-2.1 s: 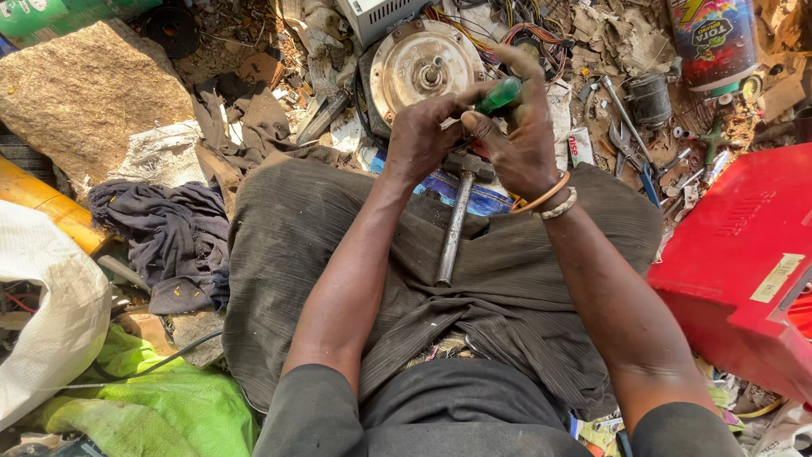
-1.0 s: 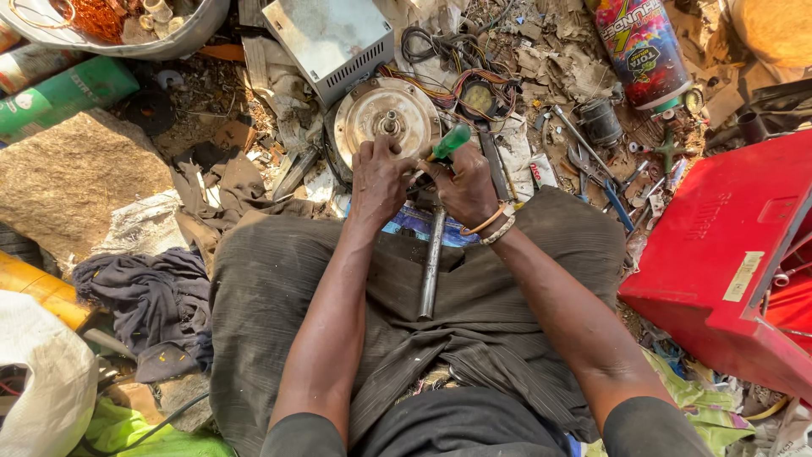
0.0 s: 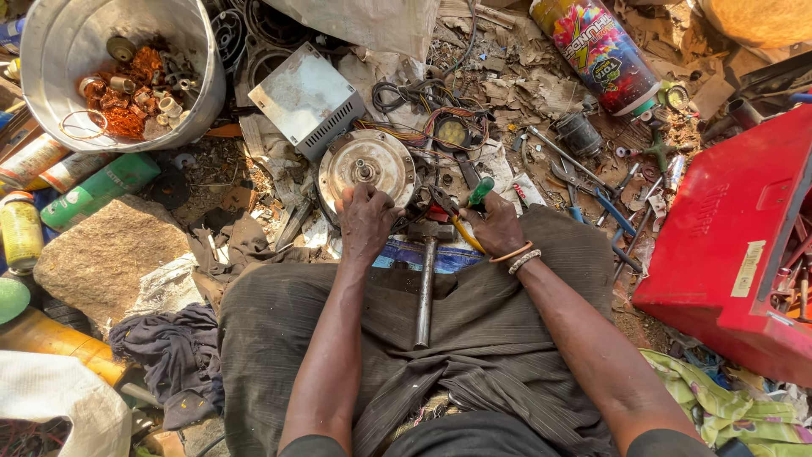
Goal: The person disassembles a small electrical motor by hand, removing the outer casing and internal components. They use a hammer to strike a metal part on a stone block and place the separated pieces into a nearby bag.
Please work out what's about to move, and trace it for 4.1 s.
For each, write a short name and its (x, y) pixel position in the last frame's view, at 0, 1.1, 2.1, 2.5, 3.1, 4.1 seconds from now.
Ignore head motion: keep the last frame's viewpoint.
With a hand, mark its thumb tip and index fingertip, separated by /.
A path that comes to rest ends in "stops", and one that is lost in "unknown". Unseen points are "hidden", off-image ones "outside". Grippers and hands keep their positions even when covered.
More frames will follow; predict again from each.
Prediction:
green-handled screwdriver: (478, 194) (465, 195) (450, 201) (436, 193) (455, 165) (432, 176)
flanged motor housing plate: (367, 173) (352, 170) (340, 180) (340, 180) (340, 180) (350, 185)
left hand: (400, 211)/(390, 206) (390, 212)/(379, 207) (238, 285)/(235, 291) outside (499, 280)/(499, 275) (311, 181)/(308, 191)
right hand: (461, 209)/(466, 202) (452, 212)/(456, 204) (437, 209)/(439, 206) (423, 214)/(427, 192) (465, 177)/(468, 165) (394, 149)/(396, 167)

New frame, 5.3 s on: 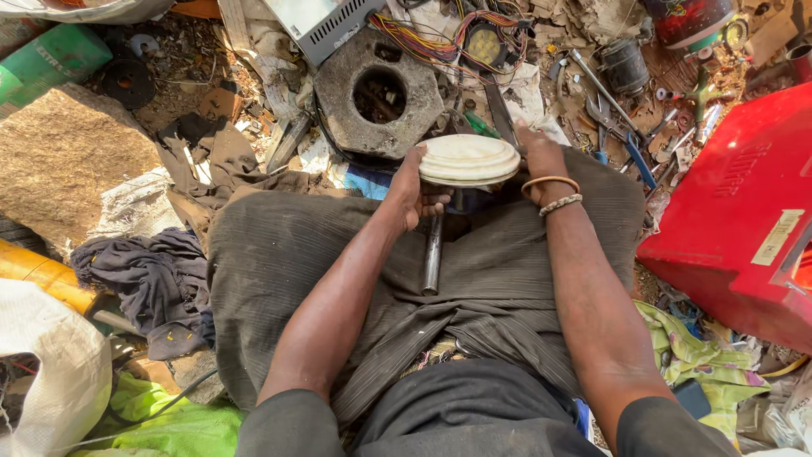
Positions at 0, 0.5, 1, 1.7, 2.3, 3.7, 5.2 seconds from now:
flanged motor housing plate: (467, 180) hidden hidden (424, 138) (431, 133) (407, 108) (461, 92)
round white motor cover: (468, 156) (462, 151) (418, 121) (465, 21) (525, 91) (523, 88) (516, 85)
copper-wound motor stator: hidden hidden hidden (400, 98) (395, 101) outside outside
pink ring: hidden hidden hidden (424, 141) (438, 127) (407, 109) hidden
left hand: (419, 146)/(445, 173) (421, 148)/(409, 131) (365, 105)/(351, 106) (384, 101)/(373, 64) (439, 156)/(391, 73) (489, 45)/outside (310, 75)/(310, 72)
right hand: (511, 118)/(517, 127) (494, 142)/(513, 117) (447, 101)/(456, 92) (498, 24)/outside (565, 133)/(547, 122) (546, 119)/(555, 106) (498, 61)/(499, 58)

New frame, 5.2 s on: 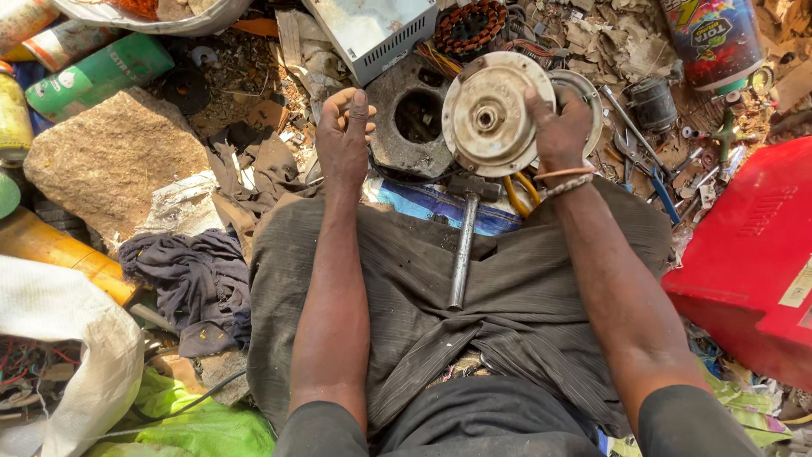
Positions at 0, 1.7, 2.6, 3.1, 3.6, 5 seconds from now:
flanged motor housing plate: (496, 114) (397, 116) (446, 147) (374, 136) outside outside
bright green scrap bag: (184, 423) (184, 423) (184, 423) (184, 423) outside outside
left hand: (359, 90)/(356, 89) (381, 113)/(380, 117) (403, 125)/(414, 130) outside outside outside
right hand: (533, 87)/(534, 84) outside (502, 151)/(490, 133) (428, 156)/(422, 129) outside outside/(131, 455)

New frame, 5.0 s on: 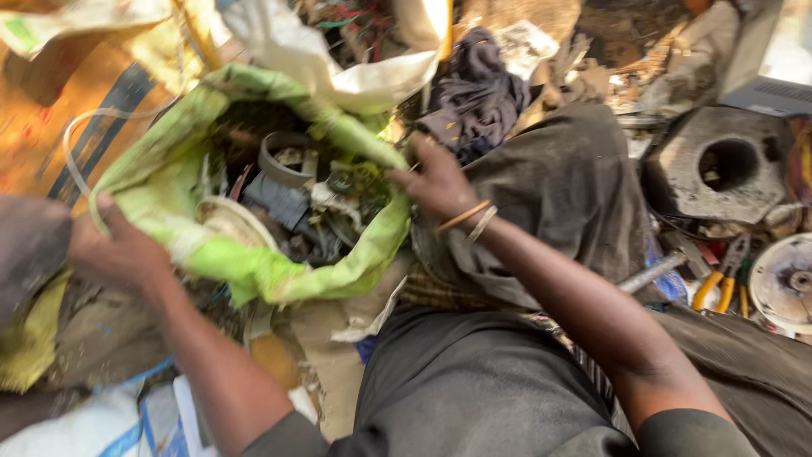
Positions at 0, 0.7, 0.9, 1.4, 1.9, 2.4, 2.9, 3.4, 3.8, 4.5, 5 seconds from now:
steel-handled hammer: (660, 268) (660, 268) (660, 268) (660, 268) (660, 268) (660, 268) (652, 316) outside (809, 229) outside (767, 240)
round white motor cover: (787, 286) (787, 286) (787, 286) outside outside (750, 208) (737, 207) stops
bright green scrap bag: (260, 184) (380, 178) stops
left hand: (101, 200)/(105, 216) (627, 233)/(610, 216) (698, 235)/(687, 223) (717, 160)/(709, 160) (720, 153)/(714, 151) (709, 149)/(697, 148) (711, 265)/(757, 189) (703, 255)/(716, 169) (708, 253)/(718, 165) (705, 252)/(723, 170) (703, 256)/(717, 172)
right hand: (385, 175)/(401, 165) (648, 319)/(649, 312) (624, 344)/(633, 342) (775, 299)/(789, 318) outside (798, 250)/(793, 251) (643, 307)/(682, 311) outside (783, 253)/(795, 257) (787, 268)/(798, 282) (708, 263)/(718, 277)

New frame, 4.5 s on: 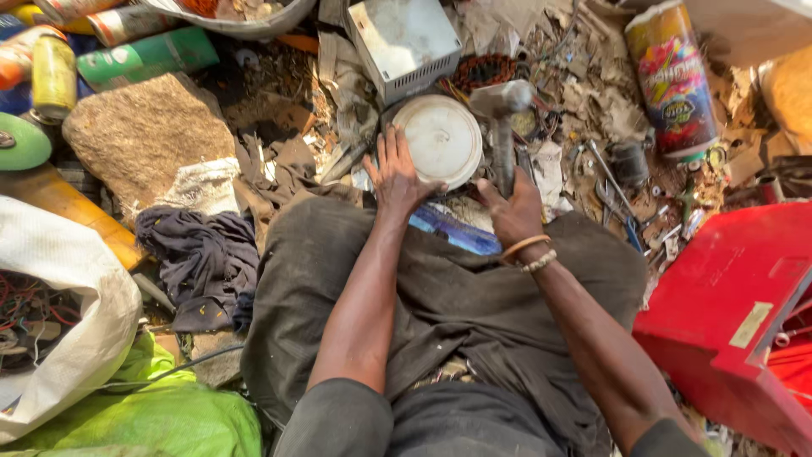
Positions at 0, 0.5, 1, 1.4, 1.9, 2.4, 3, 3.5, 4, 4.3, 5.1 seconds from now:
steel-handled hammer: (502, 140) (460, 155) (497, 207) (478, 240) (469, 255) stops
round white motor cover: (435, 142) (434, 137) (434, 137) (402, 93) (439, 186) hidden hidden hidden hidden hidden hidden
small broken white hub piece: hidden hidden hidden hidden hidden hidden hidden hidden (431, 158) (421, 167) (468, 174)
left hand: (445, 184)/(395, 123) (447, 186)/(394, 126) (447, 201)/(446, 141) (414, 145)/(392, 108) (274, 141)/(300, 121) (183, 159)/(213, 136) (289, 132)/(303, 114) (350, 112)/(350, 106) (301, 117)/(303, 106) (174, 153)/(185, 144) (459, 182)/(451, 159)
right hand: (482, 175)/(496, 178) (449, 201)/(463, 203) (469, 234)/(480, 240) (469, 252)/(489, 226) (480, 166)/(465, 165) outside (449, 165)/(454, 159) (430, 151)/(434, 144) (422, 170)/(434, 147) (406, 182)/(422, 151) (487, 178)/(467, 161)

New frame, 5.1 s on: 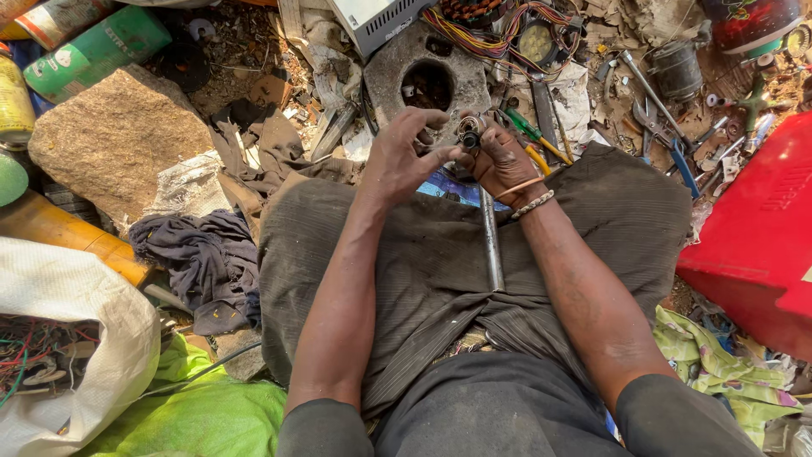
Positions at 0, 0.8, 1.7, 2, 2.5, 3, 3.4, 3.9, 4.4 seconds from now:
dark navy rag: (199, 263) (199, 263) (196, 229) (136, 277) (128, 297) (230, 258) stops
flat steel chisel: (544, 114) (544, 114) (544, 114) (544, 114) (544, 114) (541, 112) (537, 114) (516, 130) (294, 96)
small broken white hub piece: (469, 135) (412, 130) (405, 127) stops
left hand: (456, 150)/(445, 124) (236, 146)/(200, 137) (146, 321)/(108, 309) (85, 329)/(49, 332) (68, 313)/(41, 325) (251, 223)/(193, 205) (395, 90)/(384, 69) (484, 173)/(482, 128) (318, 92)/(307, 82)
right hand: (491, 136)/(468, 118) (399, 153)/(411, 108) (196, 294)/(168, 294) (229, 322)/(203, 304) (367, 244)/(350, 241) (534, 142)/(552, 135) (543, 141)/(560, 127) (531, 132)/(532, 121) (539, 95)/(542, 88)

